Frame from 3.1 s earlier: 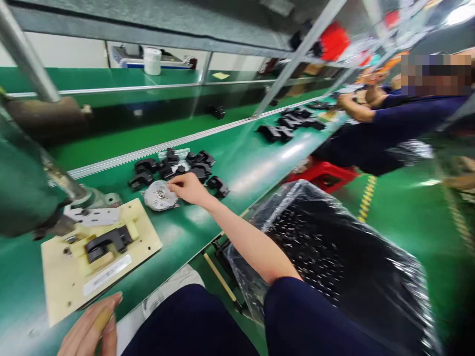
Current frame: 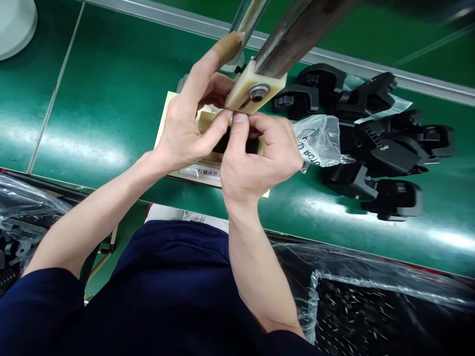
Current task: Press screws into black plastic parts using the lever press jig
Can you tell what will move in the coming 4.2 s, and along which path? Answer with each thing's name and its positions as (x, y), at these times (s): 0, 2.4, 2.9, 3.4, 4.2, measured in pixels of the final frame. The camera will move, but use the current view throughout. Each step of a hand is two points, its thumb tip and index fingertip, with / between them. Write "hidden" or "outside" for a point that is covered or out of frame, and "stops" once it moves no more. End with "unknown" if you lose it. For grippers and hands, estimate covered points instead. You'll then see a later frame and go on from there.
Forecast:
black plastic clamp with ribbed knob: (226, 141) (226, 141) (226, 141) (226, 141) (232, 194)
left hand: (242, 109)/(233, 38) (204, 122)/(186, 47) (139, 161)/(134, 132) (132, 166)/(124, 144) (214, 200)/(188, 151)

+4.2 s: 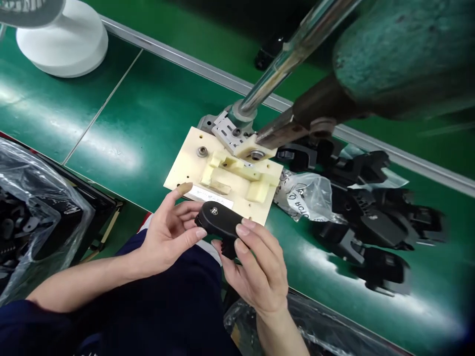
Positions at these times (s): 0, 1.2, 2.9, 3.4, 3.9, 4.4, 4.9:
black plastic clamp with ribbed knob: (221, 224) (242, 258) (152, 214) (154, 250) (151, 259) (181, 284) (228, 273)
black Bosch plastic housing: hidden hidden outside (188, 258) (193, 248) (193, 255) (193, 251)
left hand: (205, 227)/(194, 182) (236, 267)/(273, 249) (157, 204)/(139, 174) (160, 256)/(147, 212) (146, 246)/(151, 225) (181, 298)/(191, 270) (177, 242)/(179, 226)
right hand: (218, 239)/(238, 236) (246, 245)/(232, 246) outside (184, 269)/(196, 251) (189, 259)/(201, 241) (195, 281)/(170, 258) (258, 281)/(230, 258)

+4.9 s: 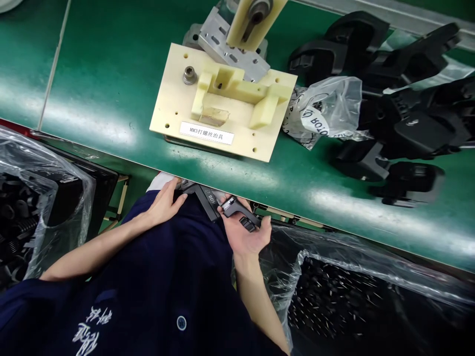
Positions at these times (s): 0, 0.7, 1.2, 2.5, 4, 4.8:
black plastic clamp with ribbed knob: (240, 213) (227, 218) (201, 233) (190, 228) (170, 214) (160, 225)
black Bosch plastic housing: (202, 199) (188, 196) (128, 203) (148, 224) (149, 226) (143, 218)
left hand: (185, 194)/(185, 180) (180, 194)/(173, 170) (109, 193)/(123, 163) (160, 206)/(154, 211) (159, 198)/(162, 213) (151, 201)/(145, 213)
right hand: (271, 211)/(241, 198) (245, 215)/(225, 202) (208, 229)/(189, 215) (184, 237)/(190, 241) (186, 214)/(186, 221) (175, 226)/(174, 232)

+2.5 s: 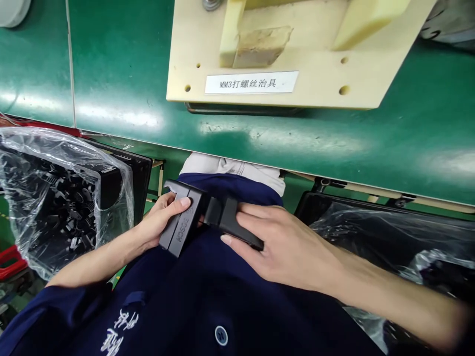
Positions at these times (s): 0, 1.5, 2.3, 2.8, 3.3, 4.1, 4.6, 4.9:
black plastic clamp with ribbed knob: (232, 222) (206, 203) (196, 216) (197, 200) (188, 219) (177, 171) (199, 169) (181, 183)
black Bosch plastic housing: (180, 217) (183, 217) (174, 209) (173, 210) (166, 192) (155, 199) (182, 205) (185, 220)
left hand: (192, 197)/(188, 201) (191, 187)/(197, 203) (182, 191)/(178, 204) (185, 191)/(182, 200) (174, 171)/(170, 187) (148, 177)/(156, 179) (148, 199)/(154, 191) (147, 194)/(162, 166)
right hand: (224, 233)/(233, 237) (226, 204)/(226, 212) (214, 218)/(213, 224) (193, 204)/(204, 203) (191, 227)/(198, 226) (184, 199)/(186, 176) (183, 221)/(186, 196) (188, 231)/(190, 207)

